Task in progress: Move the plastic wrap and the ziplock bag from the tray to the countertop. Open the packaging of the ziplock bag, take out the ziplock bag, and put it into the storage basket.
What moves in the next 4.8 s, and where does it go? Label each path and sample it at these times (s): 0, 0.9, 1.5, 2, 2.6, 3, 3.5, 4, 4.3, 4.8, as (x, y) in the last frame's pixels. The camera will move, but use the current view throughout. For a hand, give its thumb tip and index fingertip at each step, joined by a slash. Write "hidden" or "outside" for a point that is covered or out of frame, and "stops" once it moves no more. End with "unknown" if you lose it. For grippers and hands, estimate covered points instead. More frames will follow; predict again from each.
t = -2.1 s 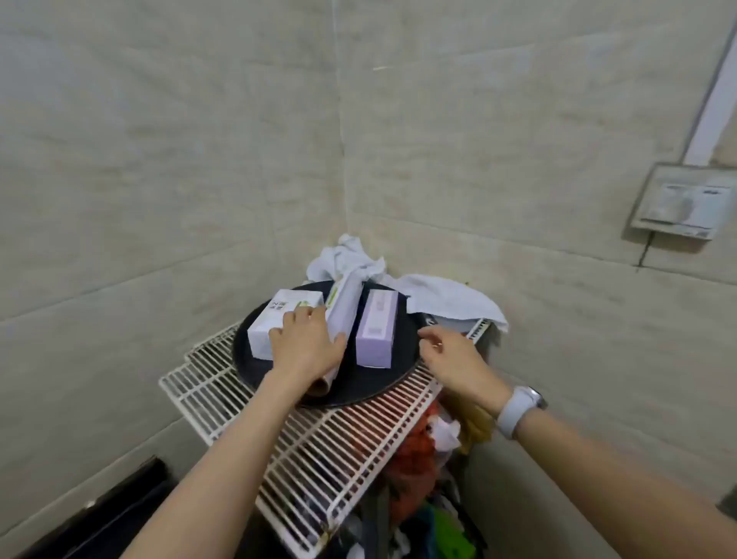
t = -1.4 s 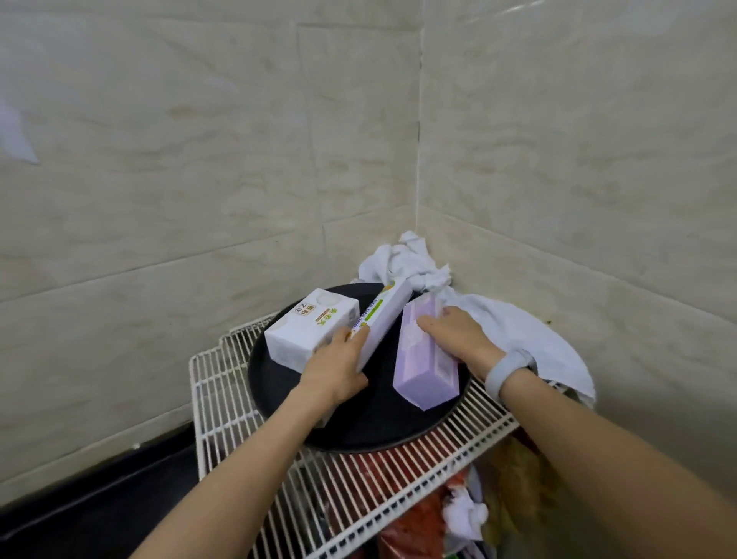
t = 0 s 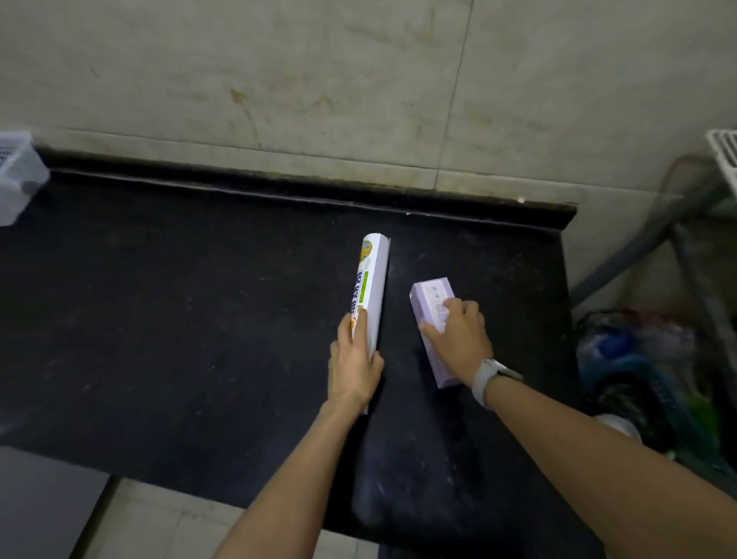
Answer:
purple ziplock bag box: (438, 330) (453, 316) (453, 316) (453, 316) (453, 316) (439, 323) (442, 323) (281, 390) (74, 464) outside
thick plastic wrap roll: (367, 317) (342, 314) (342, 314) (342, 314) (342, 314) (342, 314) (342, 314) (208, 408) outside outside
printed plastic wrap packaging sleeve: (368, 305) (344, 308) (344, 308) (344, 308) (344, 308) (344, 308) (344, 303) (205, 392) outside outside
white tissue box: hidden outside outside (711, 129) (497, 299) (501, 303) (501, 303) (501, 303) hidden hidden
left hand: (376, 353)/(361, 309) outside outside (598, 230)/(594, 204) (409, 380)/(403, 343) (402, 395)/(401, 357) (351, 345)/(306, 314) (231, 444)/(205, 425) outside outside
right hand: (425, 323)/(446, 303) outside outside outside (481, 328)/(505, 297) (427, 354)/(446, 315) (431, 356)/(450, 311) (294, 408)/(297, 366) (95, 471)/(101, 428) outside

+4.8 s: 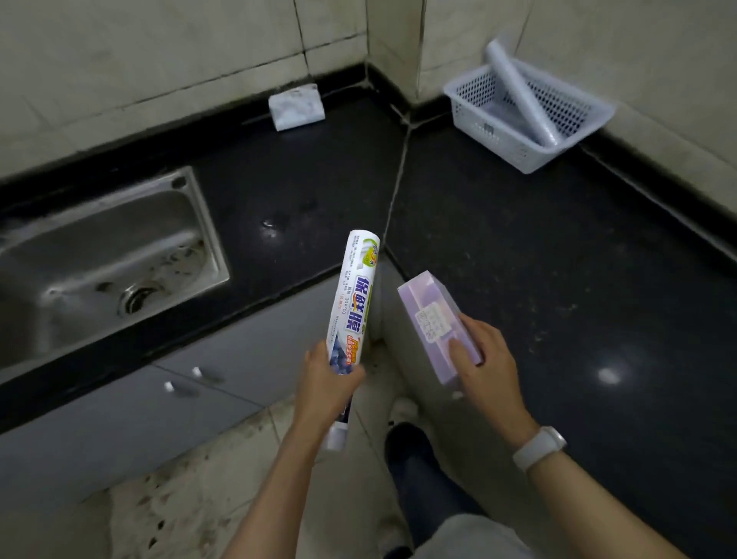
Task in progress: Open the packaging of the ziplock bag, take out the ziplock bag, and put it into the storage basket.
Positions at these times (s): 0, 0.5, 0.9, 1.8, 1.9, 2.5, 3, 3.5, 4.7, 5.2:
purple ziplock bag box: (439, 326) (428, 158) (429, 138) (441, 116) (440, 112) (441, 122) (448, 112) (460, 113) stops
thick plastic wrap roll: (350, 334) (370, 189) (381, 182) (373, 187) stops
printed plastic wrap packaging sleeve: (352, 319) (374, 175) (385, 169) (377, 178) stops
folded bundle of ziplock bags: hidden hidden hidden hidden hidden hidden (452, 36) (452, 36) (460, 88) (466, 59)
left hand: (355, 367)/(342, 348) (374, 187)/(361, 173) (379, 171)/(364, 158) (420, 113)/(423, 97) (418, 105)/(417, 103) (417, 109)/(424, 101) (425, 119)/(432, 109) (459, 136)/(460, 127) (464, 153)/(466, 123) (468, 144)/(471, 123)
right hand: (451, 340)/(459, 313) (438, 171)/(448, 158) (436, 151)/(449, 145) (496, 122)/(473, 127) (482, 124)/(474, 130) (466, 147)/(480, 145) (462, 134)/(461, 132) (476, 145)/(469, 138) (469, 133)/(468, 138) (463, 125)/(457, 113)

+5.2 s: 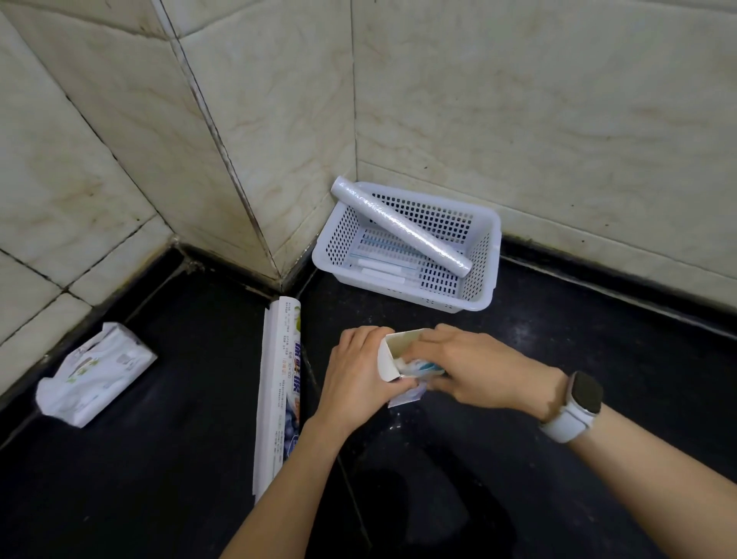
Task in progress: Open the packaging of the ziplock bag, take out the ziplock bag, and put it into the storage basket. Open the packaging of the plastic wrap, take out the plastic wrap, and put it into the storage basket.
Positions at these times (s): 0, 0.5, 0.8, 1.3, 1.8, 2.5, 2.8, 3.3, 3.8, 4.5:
thick plastic wrap roll: (278, 398) (278, 398) (278, 398) (278, 398) (278, 398) (278, 398) (278, 398) (284, 401) (302, 395) (418, 379)
printed plastic wrap packaging sleeve: (279, 391) (279, 391) (279, 391) (279, 391) (279, 391) (279, 391) (279, 391) (284, 389) (301, 383) (362, 323)
folded bundle of ziplock bags: (419, 365) (494, 232) (453, 256) (447, 252) (440, 256) (441, 264) (440, 261) (442, 279) stops
left hand: (422, 379)/(397, 331) (402, 341)/(390, 324) (387, 326)/(379, 320) (379, 323)/(376, 314) (377, 324)/(373, 316) (376, 327)/(370, 317) (373, 321)/(363, 302) (301, 389)/(262, 364) (305, 393)/(300, 368) (324, 316)/(329, 313)
right hand: (416, 379)/(393, 357) (517, 234)/(519, 229) (478, 253)/(481, 253) (462, 269)/(464, 259) (446, 276)/(447, 256) (425, 282)/(430, 298) (432, 277)/(429, 278) (391, 394)/(373, 366) (365, 349)/(351, 338) (419, 314)/(376, 320)

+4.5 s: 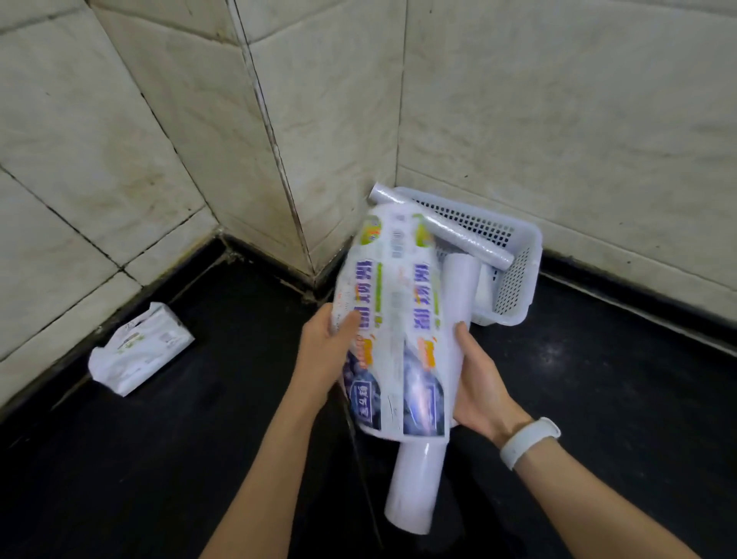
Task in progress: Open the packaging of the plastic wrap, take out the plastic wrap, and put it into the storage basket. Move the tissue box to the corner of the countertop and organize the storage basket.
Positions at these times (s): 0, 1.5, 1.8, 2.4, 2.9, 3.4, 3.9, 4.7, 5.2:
thick plastic wrap roll: (443, 386) (424, 223) (427, 220) (425, 226) (435, 233) stops
printed plastic wrap packaging sleeve: (391, 325) (342, 367) stops
left hand: (357, 313)/(362, 311) (389, 283)/(375, 257) (388, 283)/(377, 259) (389, 286)/(375, 257) (391, 286)/(386, 271) (631, 466)/(629, 432) outside outside outside
right hand: (451, 321)/(407, 322) (421, 242)/(424, 213) (428, 241)/(434, 208) (426, 241)/(428, 203) (490, 284)/(494, 262) outside/(704, 532) outside outside outside

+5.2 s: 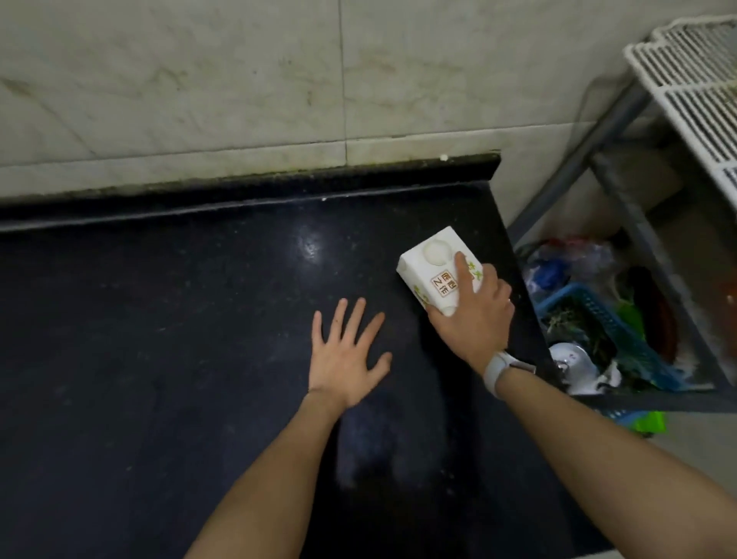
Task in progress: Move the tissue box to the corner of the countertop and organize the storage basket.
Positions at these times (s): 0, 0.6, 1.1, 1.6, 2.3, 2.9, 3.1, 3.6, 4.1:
white tissue box: (443, 274) (55, 549) outside outside outside outside outside stops
left hand: (387, 352)/(379, 311) outside unknown
right hand: (430, 306)/(463, 254) outside outside outside outside outside outside outside outside

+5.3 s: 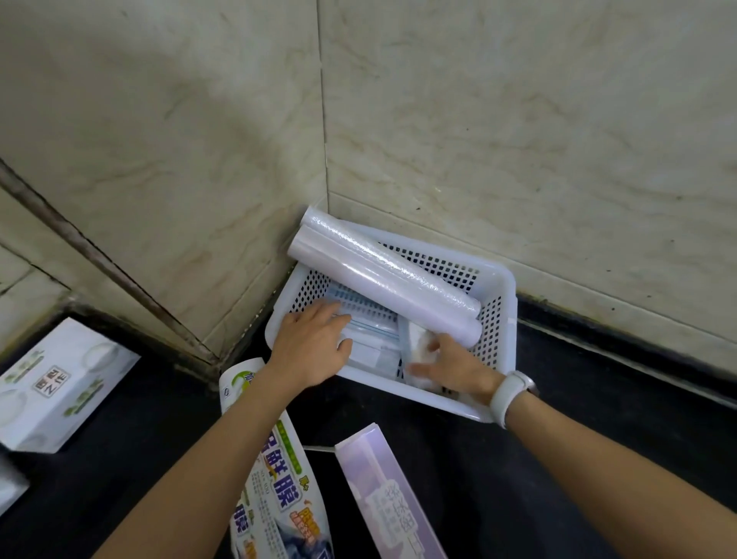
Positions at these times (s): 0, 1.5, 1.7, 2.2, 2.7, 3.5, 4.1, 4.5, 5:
folded bundle of ziplock bags: (420, 350) (423, 363) (402, 364) (385, 363) (379, 362) (370, 357) stops
flat clear ziplock bags with blue strips: (368, 340) (373, 364) (366, 343) (372, 348) (374, 355) (367, 349) stops
left hand: (347, 334)/(349, 309) (353, 370)/(347, 369) (347, 343)/(347, 343) (346, 342)/(363, 334) (376, 363)/(370, 331) (352, 345)/(354, 322) (354, 344)/(350, 334) (351, 329)/(355, 311) (358, 335)/(358, 330)
right hand: (406, 366)/(426, 345) (437, 367)/(433, 366) (429, 364)/(415, 351) (432, 362)/(416, 354) (414, 368)/(387, 357) (404, 367)/(379, 327) (402, 346)/(396, 342) (404, 323)/(411, 288) (403, 327)/(411, 285)

